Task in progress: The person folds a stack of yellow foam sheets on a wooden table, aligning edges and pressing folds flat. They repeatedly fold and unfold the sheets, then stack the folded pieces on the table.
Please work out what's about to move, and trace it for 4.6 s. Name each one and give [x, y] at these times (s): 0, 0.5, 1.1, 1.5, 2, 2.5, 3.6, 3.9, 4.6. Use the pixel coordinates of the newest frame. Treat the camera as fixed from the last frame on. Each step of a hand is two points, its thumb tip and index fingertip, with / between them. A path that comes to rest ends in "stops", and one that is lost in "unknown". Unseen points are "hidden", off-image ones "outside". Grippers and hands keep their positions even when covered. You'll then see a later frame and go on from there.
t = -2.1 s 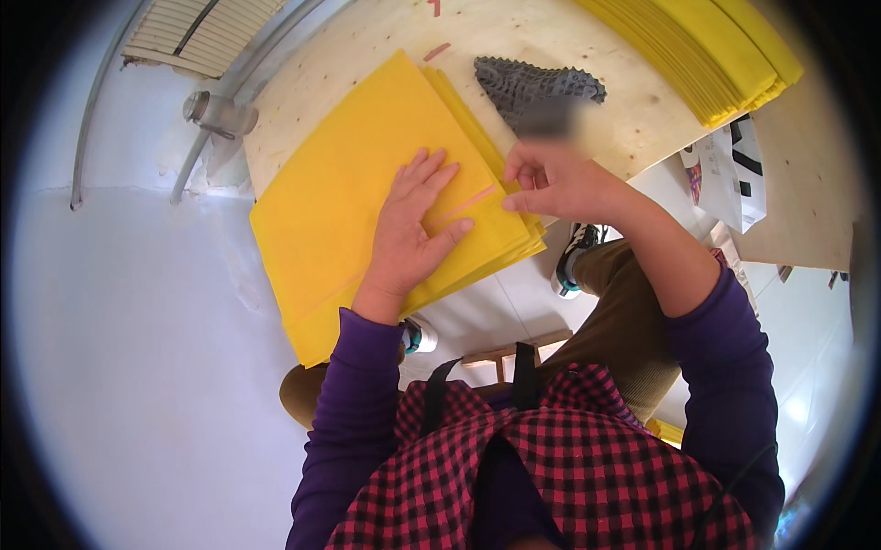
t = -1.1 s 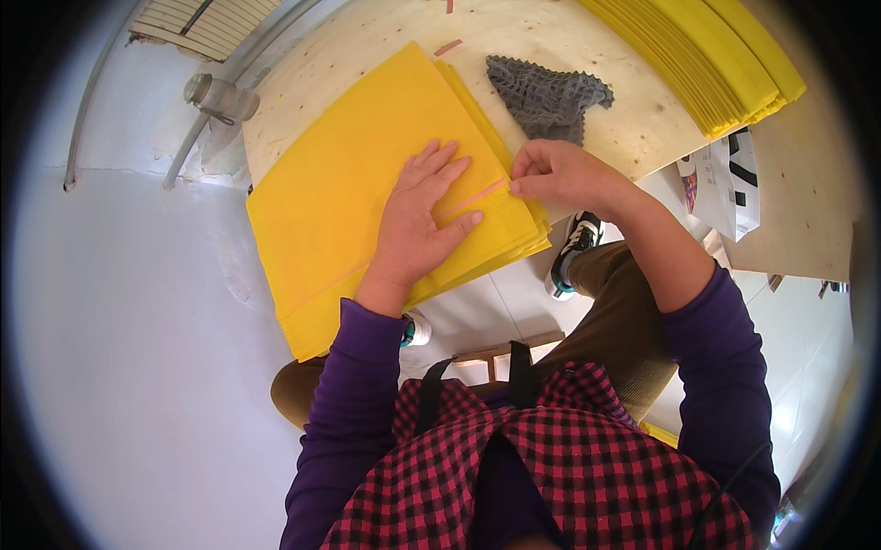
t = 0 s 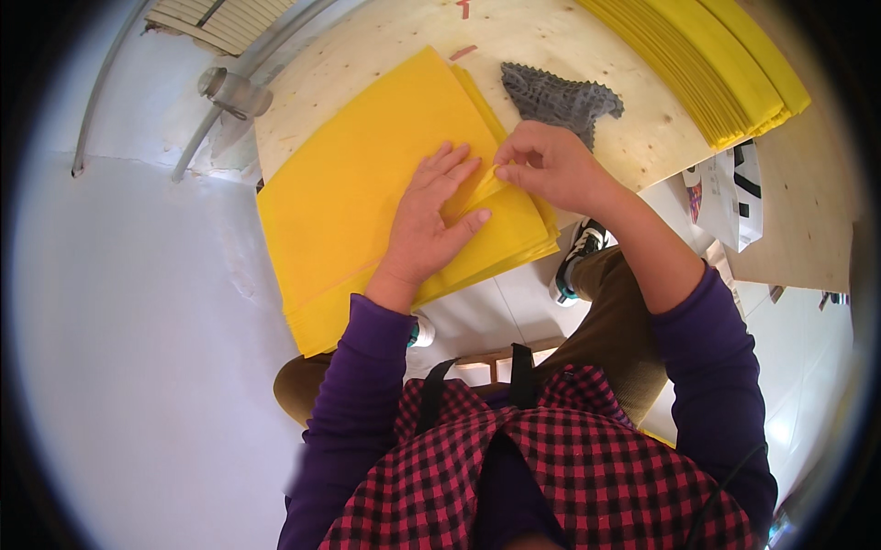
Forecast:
left hand: [486, 214]/[476, 162] [461, 209]/[457, 168] [452, 206]/[475, 198] [454, 205]/[475, 191] [455, 207]/[477, 187] [472, 220]/[479, 187] [478, 223]/[478, 185] [478, 223]/[477, 186] [467, 214]/[472, 185]
right hand: [501, 175]/[504, 166] [483, 159]/[494, 156] [528, 111]/[533, 102] [553, 117]/[564, 119] [529, 197]/[522, 181] [513, 182]/[516, 176] [502, 173]/[508, 167] unknown

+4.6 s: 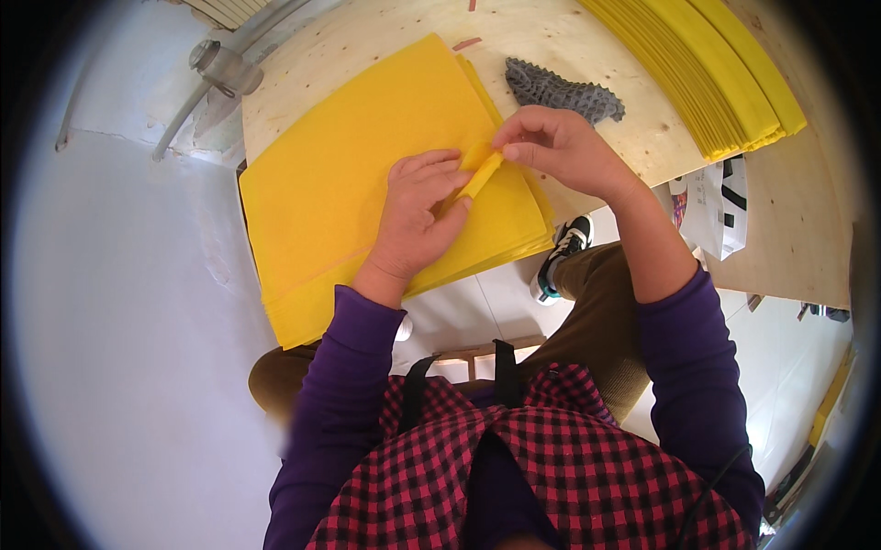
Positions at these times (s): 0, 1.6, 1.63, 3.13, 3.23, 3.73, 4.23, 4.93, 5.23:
left hand: [463, 205]/[471, 176] [454, 198]/[478, 183] [455, 199]/[478, 183] [479, 230]/[479, 184] [479, 230]/[479, 184] [477, 228]/[479, 183] [463, 215]/[475, 182] [457, 211]/[484, 177] [452, 205]/[477, 199]
right hand: [506, 160]/[503, 150] [529, 195]/[525, 181] [527, 196]/[523, 181] [507, 174]/[512, 168] [507, 174]/[512, 168] [512, 174]/[514, 168] [508, 171]/[508, 162] [492, 156]/[496, 150] [516, 122]/[518, 114]

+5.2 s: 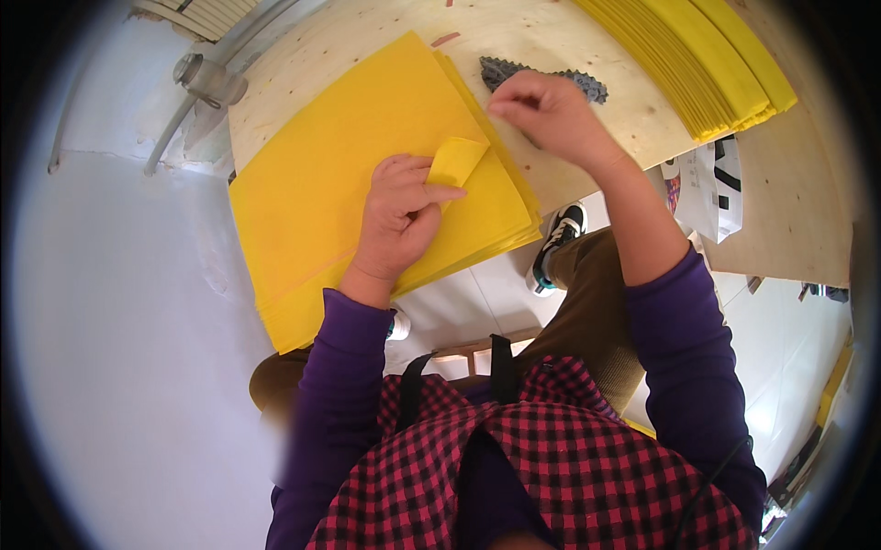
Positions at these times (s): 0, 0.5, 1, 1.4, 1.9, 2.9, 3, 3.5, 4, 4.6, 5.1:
left hand: [435, 202]/[460, 194] [434, 198]/[454, 188] [429, 198]/[456, 186] [445, 211]/[457, 186] [452, 218]/[456, 174] [434, 197]/[453, 193] [436, 197]/[454, 193] [438, 201]/[455, 193] [454, 218]/[457, 198] [453, 215]/[451, 203] [452, 212]/[450, 203]
right hand: [495, 114]/[498, 106] [534, 104]/[537, 98] [510, 196]/[505, 180] [503, 178]/[505, 172] [491, 167]/[494, 161] [527, 122]/[528, 115] [527, 163]/[522, 150] [510, 194]/[513, 186] [505, 183]/[508, 176] [500, 182]/[504, 174] [497, 179]/[499, 172]

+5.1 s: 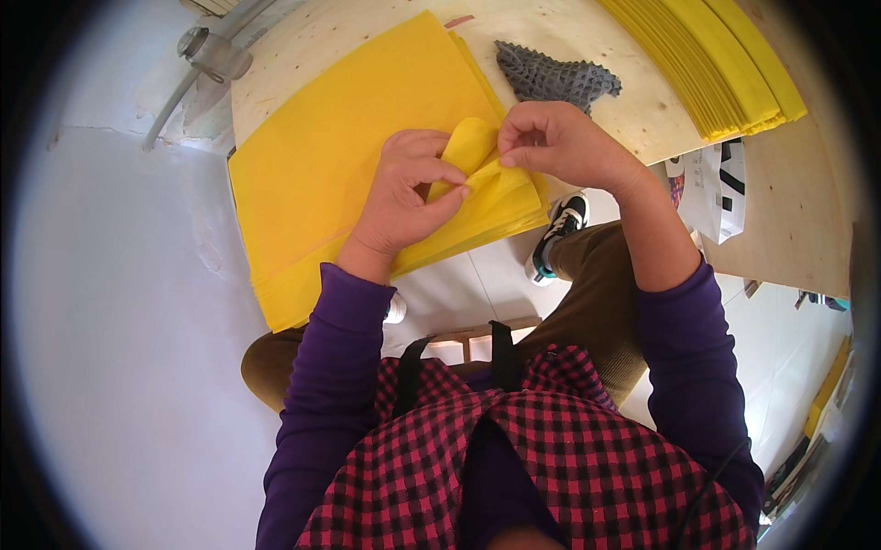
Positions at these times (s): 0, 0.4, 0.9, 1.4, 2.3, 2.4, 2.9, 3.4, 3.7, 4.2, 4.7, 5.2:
bunch of thin yellow sheets: [376, 168] [372, 169] [367, 171] [363, 166] [359, 166] [360, 165] [361, 165] [356, 164] [349, 161] [338, 163] [332, 158] [331, 149]
left hand: [461, 191]/[459, 182] [463, 191]/[460, 180] [464, 190]/[461, 181] [465, 192]/[461, 183] [475, 201]/[464, 183] [471, 196]/[463, 180] [467, 192]/[466, 161] [473, 210]/[464, 119] [338, 264]/[325, 206] [279, 271]/[272, 255] [266, 255]/[264, 242] [254, 239]/[261, 226]
right hand: [508, 161]/[511, 154] [505, 155]/[506, 145] [522, 165]/[522, 137] [521, 167]/[518, 133] [503, 145]/[500, 118] [503, 144]/[500, 118] [513, 169]/[492, 91] [496, 152]/[486, 137] [493, 144]/[490, 132] [507, 129]/[502, 120] [515, 110]/[510, 104] [498, 92]/[489, 86]

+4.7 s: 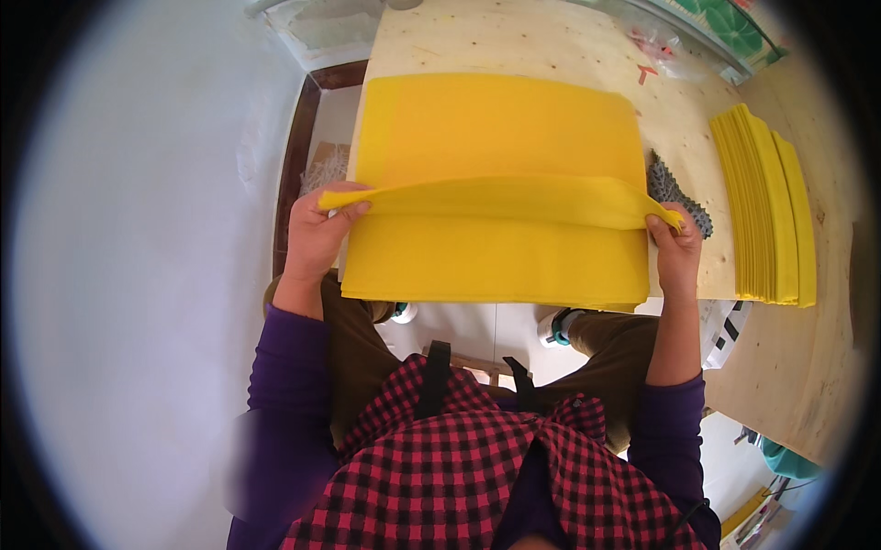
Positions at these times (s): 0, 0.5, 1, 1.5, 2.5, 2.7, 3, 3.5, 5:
left hand: [363, 202]/[368, 187] [362, 178]/[373, 169] [363, 175]/[374, 164] [378, 194]/[379, 165] [391, 205]/[379, 162] [395, 203]/[385, 161] [396, 201]/[385, 163] [390, 201]/[382, 162] [364, 188]/[372, 170]
right hand: [649, 215]/[648, 209] [647, 195]/[639, 184] [647, 190]/[638, 182] [652, 193]/[639, 188] [642, 195]/[665, 172] [595, 226]/[611, 196] [516, 236]/[516, 202] [502, 248]/[519, 223] [646, 230]/[644, 206]

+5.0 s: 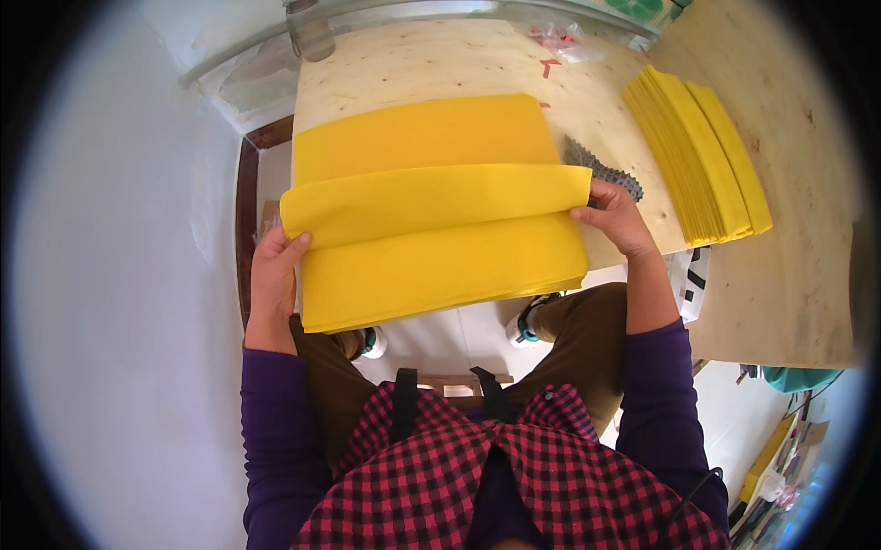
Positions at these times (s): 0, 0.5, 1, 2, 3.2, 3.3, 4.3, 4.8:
bunch of thin yellow sheets: [429, 168] [428, 167] [434, 190] [437, 64] [427, 209] [426, 208] [428, 200] [431, 197]
left hand: [307, 234]/[312, 217] [288, 238]/[290, 222] [296, 265]/[302, 250] [210, 100]/[222, 85] [316, 318]/[312, 286] [317, 319]/[314, 288] [303, 263]/[294, 238] [304, 269]/[288, 239]
right hand: [573, 209]/[566, 189] [573, 196]/[571, 186] [582, 218]/[577, 211] [657, 48]/[655, 57] [590, 240]/[585, 228] [590, 240]/[585, 228] [579, 229]/[584, 210] [572, 230]/[585, 205]

